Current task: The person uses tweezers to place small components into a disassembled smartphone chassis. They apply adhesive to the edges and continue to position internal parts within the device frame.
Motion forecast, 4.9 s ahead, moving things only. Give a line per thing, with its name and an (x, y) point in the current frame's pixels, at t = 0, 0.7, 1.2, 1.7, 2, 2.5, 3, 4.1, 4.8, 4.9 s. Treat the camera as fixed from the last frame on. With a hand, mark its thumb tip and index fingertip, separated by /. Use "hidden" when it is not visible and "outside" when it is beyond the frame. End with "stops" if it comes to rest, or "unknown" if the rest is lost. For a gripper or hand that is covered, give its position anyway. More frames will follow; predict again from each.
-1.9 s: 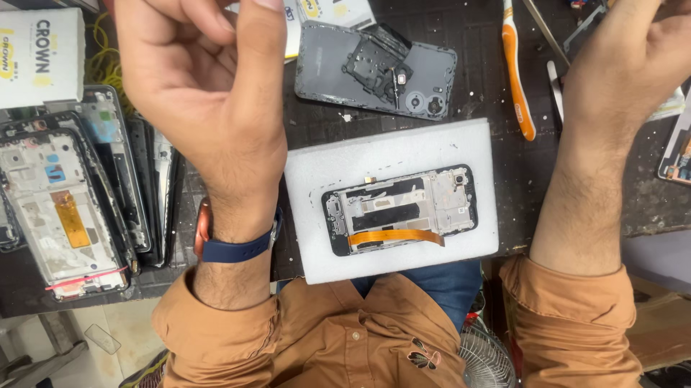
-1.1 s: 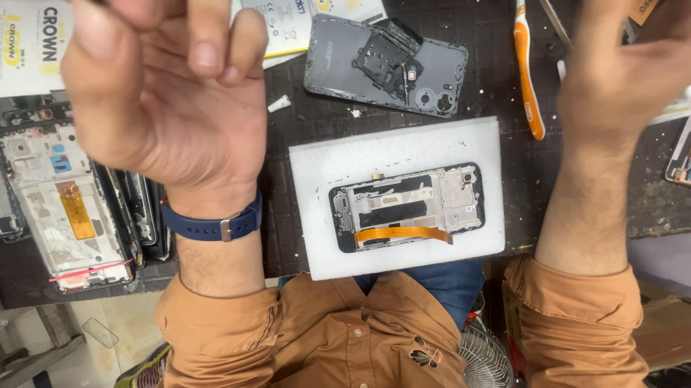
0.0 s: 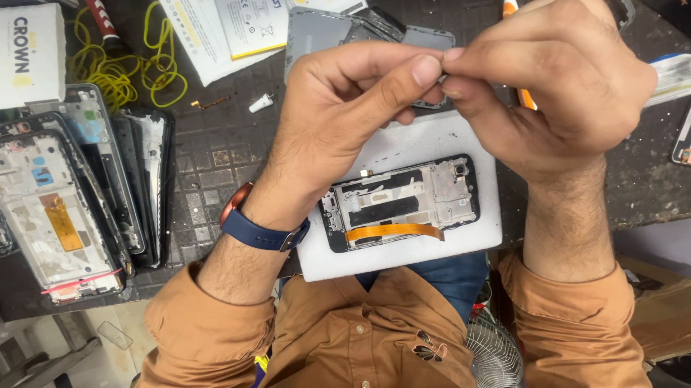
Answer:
small black camera module with flex connector: (444, 78) (466, 135) (478, 145) (474, 145) stops
tiny dark phone part: hidden hidden hidden hidden hidden hidden (532, 151) (529, 189) (531, 195) (528, 195)
left hand: (423, 72)/(436, 75) (425, 82)/(440, 88) (255, 9)/(303, 66) (79, 22)/(158, 63) (101, 22)/(172, 67) (125, 14)/(196, 69) (384, 56)/(365, 111) (470, 154)/(434, 157) stops
right hand: (449, 79)/(465, 62) (474, 130)/(491, 117) (483, 147)/(492, 135) (337, 158)/(336, 137) (299, 118)/(297, 108) (362, 101)/(374, 94) (535, 150)/(552, 142) (520, 180)/(548, 190) (524, 189)/(550, 193) (520, 192)/(546, 193)

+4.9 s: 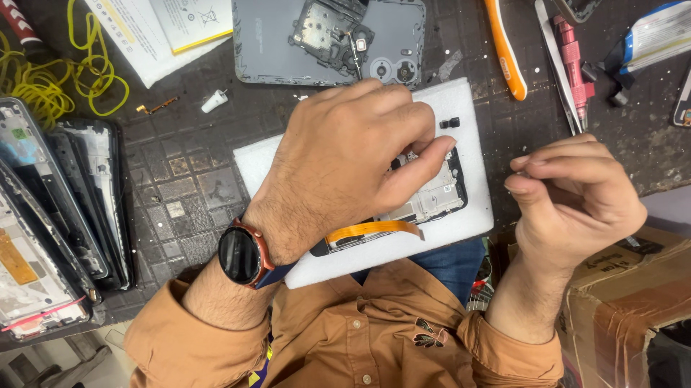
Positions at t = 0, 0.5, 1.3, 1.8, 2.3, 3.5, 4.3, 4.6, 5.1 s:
metal tweezers: (559, 68) (559, 68) (559, 68) (559, 73) (530, 114) (573, 205) (569, 180) (565, 186) (545, 197)
tiny dark phone part: (516, 174) (496, 187) (476, 167) (472, 152) (469, 149) (456, 148) (457, 148) (462, 155) (459, 154)
left hand: (446, 145)/(408, 148) (480, 195)/(476, 179) (466, 170)/(457, 162) (460, 155)/(453, 147) (458, 153)/(446, 145) (448, 147)/(435, 148) (447, 145)/(439, 145) (448, 137)/(437, 136) (447, 140)/(432, 139)
right hand: (507, 171)/(536, 169) (488, 195)/(525, 183) (557, 156)/(586, 132) (550, 137)/(562, 117) (532, 153)/(544, 139) (490, 169)/(524, 156) (508, 155)/(538, 158) (507, 156)/(533, 163) (494, 162)/(514, 171)

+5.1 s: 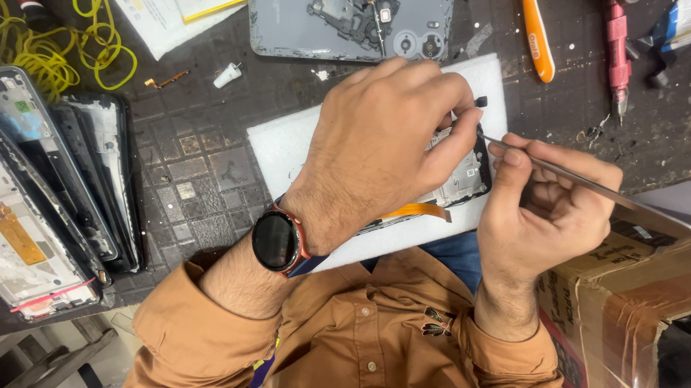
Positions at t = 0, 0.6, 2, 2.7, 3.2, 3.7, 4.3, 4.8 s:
metal tweezers: (578, 180) (560, 198) (577, 189) (560, 196) (563, 200) (568, 203) (570, 196) (568, 191)
left hand: (472, 115)/(454, 115) (471, 128)/(455, 119) (461, 147)/(461, 134) (459, 147)/(461, 128) (463, 145)/(462, 124) (459, 145)/(460, 129) (463, 145)/(460, 135) (464, 140)/(462, 127)

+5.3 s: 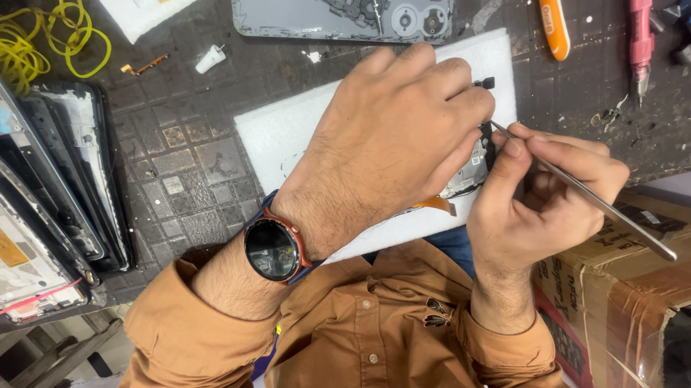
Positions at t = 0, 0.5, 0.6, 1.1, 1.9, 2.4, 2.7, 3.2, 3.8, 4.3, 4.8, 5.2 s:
metal tweezers: (583, 190) (588, 186) (587, 188) (576, 189) (663, 219) (610, 82) (562, 73) (527, 90) stops
small black camera module with flex connector: (485, 83) (485, 83) (485, 83) (485, 83) (485, 83) (485, 83) (485, 83) (485, 90) (495, 139) (483, 152) stops
left hand: (469, 130)/(467, 116) (470, 132)/(472, 104) (467, 133)/(468, 105) (468, 133)/(468, 105) (476, 100)/(487, 62) (459, 88)/(461, 72) (461, 89)/(459, 71) (464, 90)/(458, 69) (469, 93)/(461, 76) (468, 96)/(461, 80) (468, 100)/(462, 80) (464, 106)/(455, 87)
right hand: (523, 130)/(547, 139) (525, 133)/(551, 144) (526, 131)/(548, 146) (515, 130)/(533, 144) (643, 199)/(636, 184) (573, 146)/(591, 125) (553, 133)/(594, 101) (507, 114)/(499, 85) (503, 139)/(507, 131) (490, 155)/(496, 144) (495, 162)/(491, 156) (515, 163)/(507, 156)

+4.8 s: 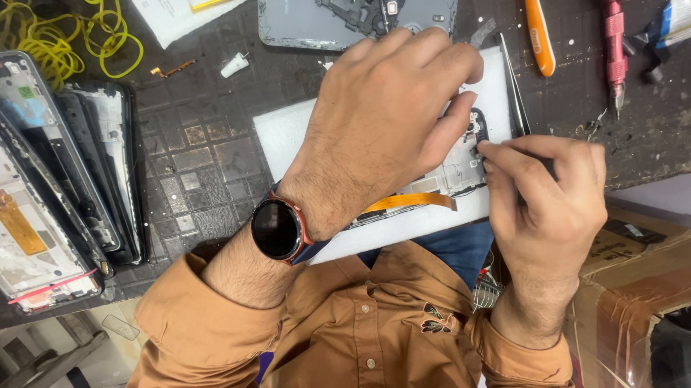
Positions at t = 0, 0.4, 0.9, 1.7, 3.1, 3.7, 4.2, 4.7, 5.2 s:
small black camera module with flex connector: (480, 152) (481, 151) (479, 150) (480, 151) (469, 138) stops
small square silver earpiece speaker: (392, 6) (392, 6) (392, 6) (392, 6) (392, 6) hidden hidden (383, 6) (450, 78)
left hand: (470, 97)/(465, 79) (466, 102)/(459, 83) (471, 98)/(466, 80) (471, 99)/(465, 82) outside (397, 9)/outside (397, 15)/(391, 2) (393, 9)/outside (496, 76)/(488, 56)
right hand: (492, 158)/(489, 151) (510, 159)/(503, 151) (502, 162)/(497, 156) (506, 168)/(492, 153) (574, 110)/(556, 93) (563, 97)/(542, 87) (568, 95)/(548, 88) (560, 93)/(545, 90) (556, 96)/(553, 94)

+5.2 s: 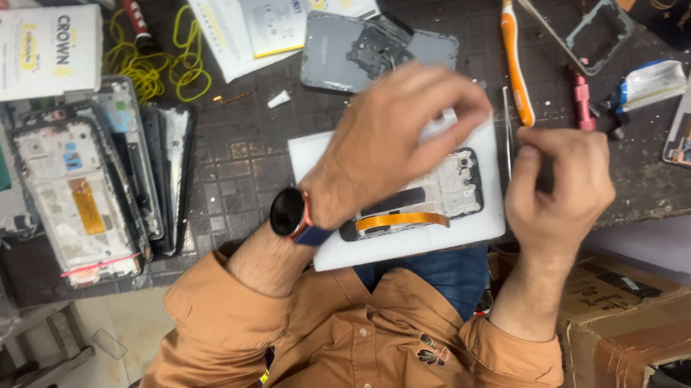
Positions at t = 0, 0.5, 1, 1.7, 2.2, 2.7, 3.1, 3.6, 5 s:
small square silver earpiece speaker: (452, 124) (511, 184) (506, 185) (515, 171) (524, 179) (533, 187) (540, 192) (527, 205) (519, 201)
left hand: (481, 121)/(476, 107) (504, 180)/(496, 177) (506, 177)/(506, 179) (503, 177)/(514, 161) (496, 153)/(501, 138) (493, 148)/(496, 136) (501, 152)/(506, 134) (515, 201)/(521, 191) (511, 200)/(506, 197)
right hand: (533, 143)/(531, 141) (489, 183)/(526, 179) (487, 185)/(521, 179) (502, 175)/(534, 171) (540, 188)/(547, 175) (528, 184)/(535, 179) (550, 190)/(561, 195) (524, 194)/(542, 210) (500, 201)/(524, 195)

